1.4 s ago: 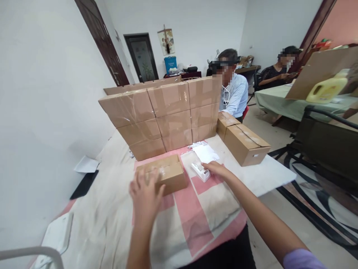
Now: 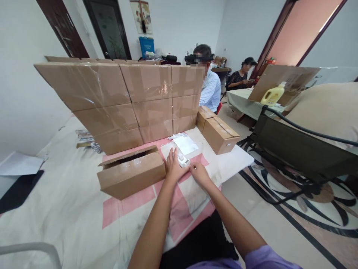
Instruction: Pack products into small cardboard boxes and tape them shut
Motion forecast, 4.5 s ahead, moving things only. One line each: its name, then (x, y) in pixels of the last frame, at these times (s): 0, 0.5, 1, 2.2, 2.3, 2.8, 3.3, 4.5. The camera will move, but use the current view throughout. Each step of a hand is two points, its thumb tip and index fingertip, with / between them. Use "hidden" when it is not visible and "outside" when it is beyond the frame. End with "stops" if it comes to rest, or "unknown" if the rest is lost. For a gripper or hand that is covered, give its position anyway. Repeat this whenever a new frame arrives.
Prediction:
small cardboard box: (133, 173) (133, 173) (133, 173) (137, 170) (137, 170) (135, 169) (133, 171) (117, 164)
strip of clear tape: hidden (192, 168) (192, 166) (148, 153) (148, 153) (148, 153) (147, 155) hidden
left hand: (188, 166)/(176, 147) (191, 167)/(187, 157) (191, 165)/(191, 166) (148, 158)/(145, 154) (148, 157)/(145, 147) (145, 148)/(148, 148) (142, 151)/(142, 151) (177, 136)/(179, 135)
right hand: (191, 166)/(192, 171) (193, 165)/(192, 171) (192, 166)/(191, 171) (159, 157)/(150, 147) (158, 157)/(150, 147) (157, 158)/(150, 148) (155, 160)/(148, 150) (189, 139)/(186, 134)

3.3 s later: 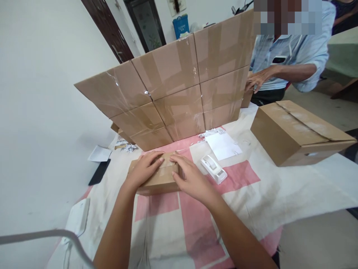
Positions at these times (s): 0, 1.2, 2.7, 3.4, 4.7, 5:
small cardboard box: (158, 176) (144, 167) stops
small white label: hidden hidden (211, 136) (216, 136) (220, 134) (229, 132)
left hand: (163, 158)/(165, 155) (209, 136)/(212, 134) (213, 129)/(215, 128) (215, 134)/(214, 138) (210, 134)/(214, 132) (212, 135)/(211, 137)
right hand: (174, 173)/(166, 160) (228, 138)/(224, 132) (215, 139)/(212, 136) (221, 136)/(219, 137) (226, 134)/(226, 137) (230, 131)/(229, 133)

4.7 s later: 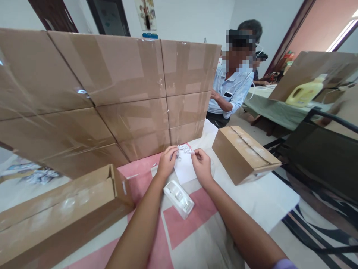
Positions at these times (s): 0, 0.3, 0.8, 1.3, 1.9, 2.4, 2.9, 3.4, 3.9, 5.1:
small cardboard box: (63, 218) (63, 218) (63, 218) (63, 218) (63, 218) (94, 236) (97, 237) (98, 237) (98, 231) (99, 245)
small white label: (186, 152) (195, 152) (181, 161) (161, 192) (156, 208) (142, 242) (145, 215) (143, 223) (143, 216) hidden
left hand: (176, 152)/(180, 150) (178, 153)/(177, 155) (178, 162)/(178, 161) (155, 197)/(154, 204) (96, 200)/(95, 193) (79, 214)/(82, 205) (70, 224)/(72, 212) (71, 225)/(73, 213) (81, 212)/(81, 205) (88, 218)/(95, 206)
right hand: (192, 154)/(192, 157) (196, 150)/(195, 153) (183, 164)/(181, 163) (169, 198)/(161, 191) (165, 208)/(158, 212) (147, 242)/(144, 246) (149, 217)/(150, 217) (146, 233)/(145, 230) (147, 240)/(138, 219) outside/(141, 193)

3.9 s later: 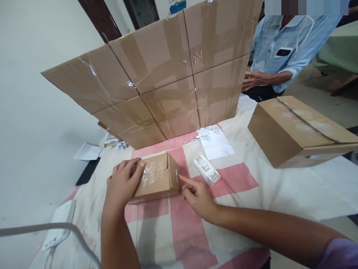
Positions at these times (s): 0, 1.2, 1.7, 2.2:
small cardboard box: (151, 179) (151, 187) (226, 199) outside
left hand: (141, 164)/(141, 162) (145, 168)/(148, 163) (140, 175)/(143, 175) (151, 177)/(154, 177)
right hand: (180, 191)/(174, 177) (172, 213)/(175, 160) unknown

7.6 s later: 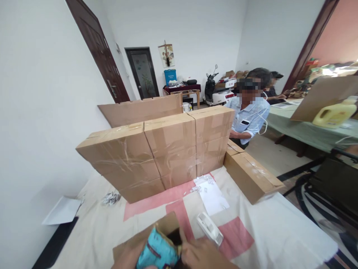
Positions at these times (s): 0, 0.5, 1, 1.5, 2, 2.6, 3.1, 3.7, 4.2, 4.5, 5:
small cardboard box: hidden (156, 251) (152, 267) (147, 265) (153, 252) (145, 236) (145, 236) (145, 236) (145, 236) (145, 236) (148, 232)
teal folded umbrella: (158, 250) (165, 262) (155, 263) (150, 253) (149, 243) (148, 231) (148, 231) (148, 231) (148, 231) (148, 231) hidden
white tape dispenser: (210, 229) (210, 229) (210, 229) (210, 229) (200, 231) (209, 228) (213, 236) (209, 233) stops
strip of clear tape: hidden hidden hidden hidden hidden hidden (221, 248) (223, 267) (189, 246) outside (159, 234)
right hand: (177, 266)/(184, 263) outside/(180, 251) (180, 247)/(180, 225) (179, 238)/(181, 213) (199, 226)/(192, 225) (214, 225)/(214, 233) (218, 245)/(230, 262) (227, 262)/outside (191, 253)/(192, 248) outside (165, 245)/(164, 209)

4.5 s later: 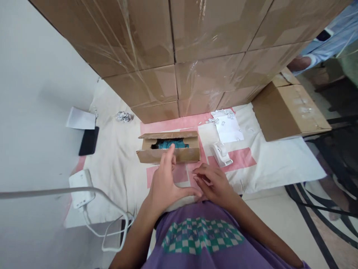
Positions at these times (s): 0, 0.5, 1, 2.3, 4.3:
small cardboard box: (169, 147) (171, 145) (171, 145) (174, 147) outside
strip of clear tape: (193, 176) (184, 148) (184, 145) hidden hidden
left hand: (199, 183)/(180, 146) (178, 155)/(177, 159) (183, 150)/(176, 146) (176, 133)/(177, 129) (163, 150)/(162, 146)
right hand: (195, 179)/(191, 176) (186, 155)/(189, 129) (185, 156)/(184, 139) (233, 121)/(229, 122) (328, 214)/outside

